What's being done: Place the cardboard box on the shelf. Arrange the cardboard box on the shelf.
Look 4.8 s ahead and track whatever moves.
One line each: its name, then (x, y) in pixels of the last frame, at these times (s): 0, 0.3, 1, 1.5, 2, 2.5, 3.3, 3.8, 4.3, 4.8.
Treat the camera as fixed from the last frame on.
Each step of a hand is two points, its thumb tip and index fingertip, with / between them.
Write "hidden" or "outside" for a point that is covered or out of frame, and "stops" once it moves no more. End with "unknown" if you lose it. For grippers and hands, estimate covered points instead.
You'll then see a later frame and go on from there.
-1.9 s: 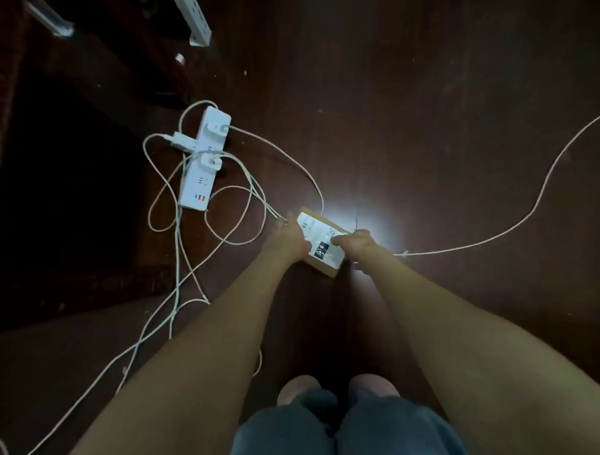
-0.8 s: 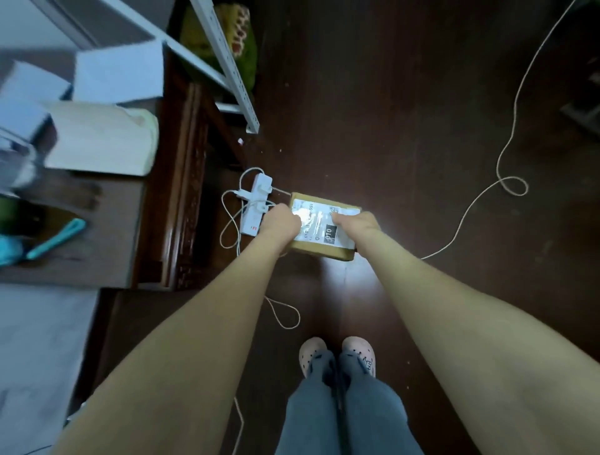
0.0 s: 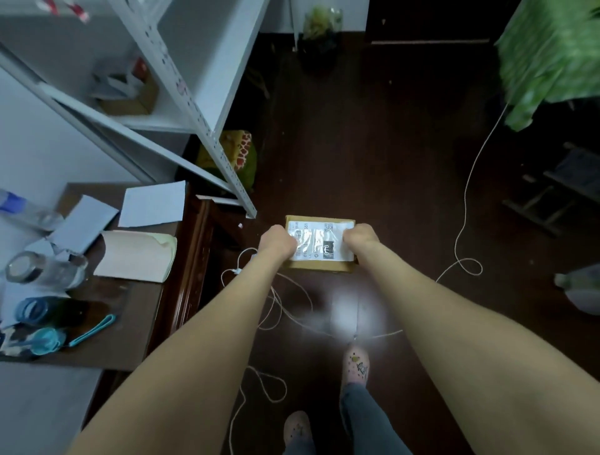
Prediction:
small taped cardboard box with shipping label: (320, 243) (336, 195) (327, 69) outside outside outside outside outside outside outside
left hand: (287, 241)/(284, 243) (303, 194)/(298, 195) (299, 65)/(299, 70) outside/(302, 4) outside outside outside outside outside outside
right hand: (348, 234)/(345, 235) (365, 187)/(360, 190) (347, 58)/(347, 66) outside outside outside outside outside outside outside

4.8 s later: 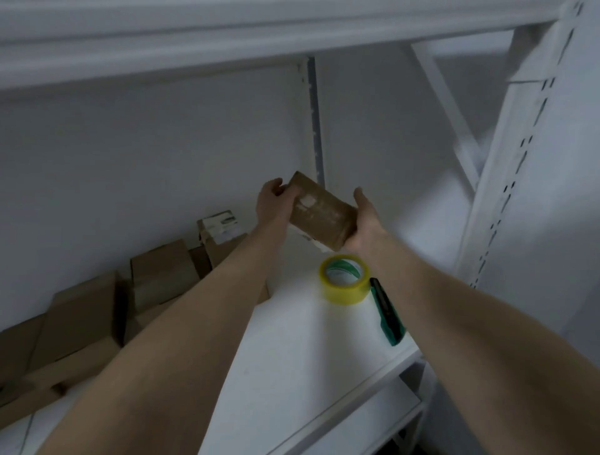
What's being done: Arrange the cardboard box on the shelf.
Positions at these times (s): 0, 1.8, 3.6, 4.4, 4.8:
small taped cardboard box with shipping label: (321, 212) (295, 243) (305, 240) stops
bulky cardboard box with small white sticker: (225, 239) (235, 260) (254, 266) (243, 262) (243, 262)
slim cardboard box with barcode label: (163, 272) (163, 272) (165, 279) (105, 248) (148, 245)
left hand: (298, 187)/(284, 182) (218, 222)/(220, 229) (174, 258)/(178, 254) (124, 250)/(141, 264) (130, 265)/(140, 260)
right hand: (352, 192)/(326, 204) (308, 231)/(313, 238) (233, 244)/(240, 227) (106, 299)/(130, 252) (172, 259)/(197, 265)

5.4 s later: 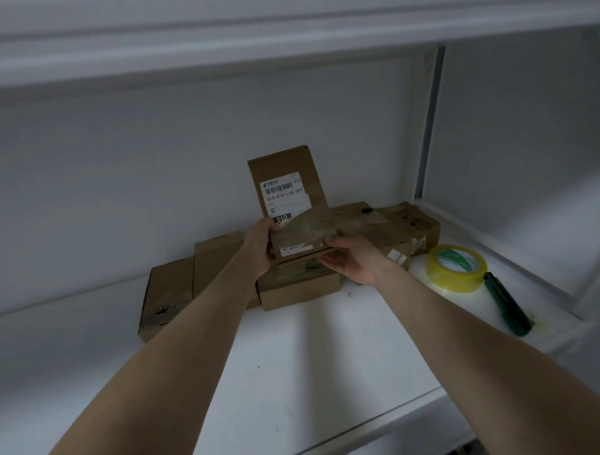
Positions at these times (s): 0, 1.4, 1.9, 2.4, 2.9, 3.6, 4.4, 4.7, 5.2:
slim cardboard box with barcode label: (292, 204) (304, 211) (329, 229) (318, 238) stops
wide flat cardboard box: (298, 284) (298, 284) (292, 261) (271, 264) (267, 265) outside stops
flat cardboard box with white label: (217, 260) (217, 260) (217, 260) (217, 260) (217, 260) (190, 271) (221, 262) (226, 251) (238, 255)
flat cardboard box with white label: (253, 300) (253, 300) (253, 300) (253, 300) (253, 300) (253, 300) (253, 300) (253, 300) (194, 286)
left hand: (279, 232)/(285, 222) (294, 217)/(304, 222) (296, 291)/(289, 270) (273, 295)/(270, 277) (273, 291)/(272, 271) (166, 273)/(168, 274) (187, 269)/(189, 265) (209, 273)/(215, 270) (192, 312)/(201, 292)
right hand: (322, 241)/(320, 235) (280, 252)/(311, 215) (326, 251)/(341, 233) (314, 260)/(338, 245) (312, 279)/(321, 270) (189, 283)/(203, 273) (233, 266)/(235, 269) (242, 268)/(246, 268) (230, 262)/(260, 252)

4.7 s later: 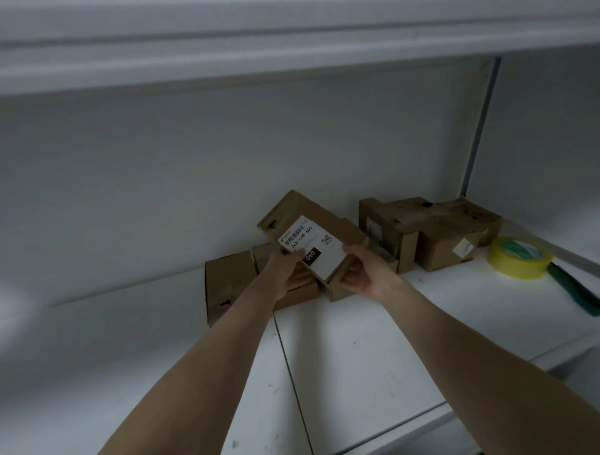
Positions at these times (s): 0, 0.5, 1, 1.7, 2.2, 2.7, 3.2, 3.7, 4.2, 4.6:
flat cardboard box with white label: (312, 237) (321, 241) (300, 256) (293, 263) (292, 261) (296, 257) (291, 255) (287, 254) (327, 239) (329, 237)
flat cardboard box with white label: (292, 289) (286, 269) (257, 279) (247, 284) (249, 284) (250, 284) (248, 284) stops
plain flat cardboard box with torn hole: (230, 283) (230, 283) (197, 299) (188, 299) stops
left hand: (307, 255)/(306, 253) (280, 294)/(284, 276) (236, 307)/(243, 301) (234, 309)/(234, 303) (231, 309)/(236, 299) (235, 307)/(237, 293) (227, 314)/(229, 297) (223, 311)/(223, 299) (230, 310)/(228, 299) (234, 326)/(220, 300)
right hand: (340, 250)/(338, 252) (324, 245)/(346, 238) (301, 265)/(326, 256) (298, 269)/(314, 276) (286, 287)/(291, 298) (292, 289)/(315, 286) (280, 279)/(318, 282) (299, 263)/(300, 282) (318, 252)/(328, 264) (257, 286)/(269, 295)

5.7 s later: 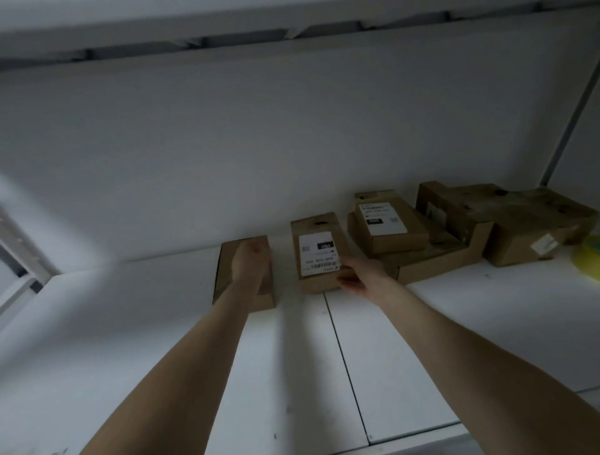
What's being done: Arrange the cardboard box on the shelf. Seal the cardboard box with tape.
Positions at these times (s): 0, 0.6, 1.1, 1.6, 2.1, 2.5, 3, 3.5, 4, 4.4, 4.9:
small taped cardboard box with shipping label: (568, 211) (568, 211) (568, 211) (568, 211) (568, 211) (560, 207) (544, 210) (554, 225) (553, 284) (552, 287) (549, 290)
bulky cardboard box with small white sticker: (517, 223) (517, 223) (517, 223) (520, 220) (490, 222) (477, 211) (464, 212) (501, 216) stops
slim cardboard box with barcode label: (455, 219) (455, 219) (455, 219) (455, 219) (445, 216) (422, 222) stops
wide flat cardboard box: (431, 255) (431, 255) (427, 250) (441, 242) (419, 256) stops
plain flat cardboard box with torn hole: (244, 272) (269, 269) (259, 269) stops
left hand: (263, 251)/(259, 253) (251, 287)/(247, 283) (331, 248)/(320, 231) (465, 239)/(458, 213) (491, 205)/(467, 195) (532, 230)/(527, 205) (509, 231)/(510, 224) (558, 191)/(525, 192) (540, 262)/(513, 261) (561, 259)/(557, 248) (571, 263)/(578, 249)
right hand: (336, 261)/(340, 264) (343, 271)/(335, 267) (409, 243)/(409, 258) (536, 218)/(579, 219) (508, 223)/(522, 220) (538, 202)/(563, 200) (541, 207)/(575, 195) (591, 246)/(579, 206) outside/(570, 249) (589, 256)/(576, 246) (591, 256)/(576, 247)

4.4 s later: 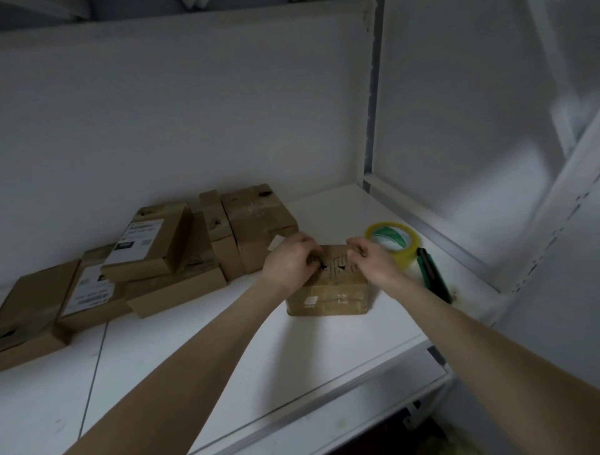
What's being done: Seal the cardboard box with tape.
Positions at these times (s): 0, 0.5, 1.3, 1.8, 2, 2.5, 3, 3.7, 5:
left hand: (318, 258)/(320, 246) (328, 260)/(338, 245) (315, 267)/(326, 265) (341, 261)/(342, 259) (341, 260)/(336, 268) (345, 262)/(340, 271) (350, 266)/(351, 261) (351, 266)/(350, 263) (351, 265)/(342, 267)

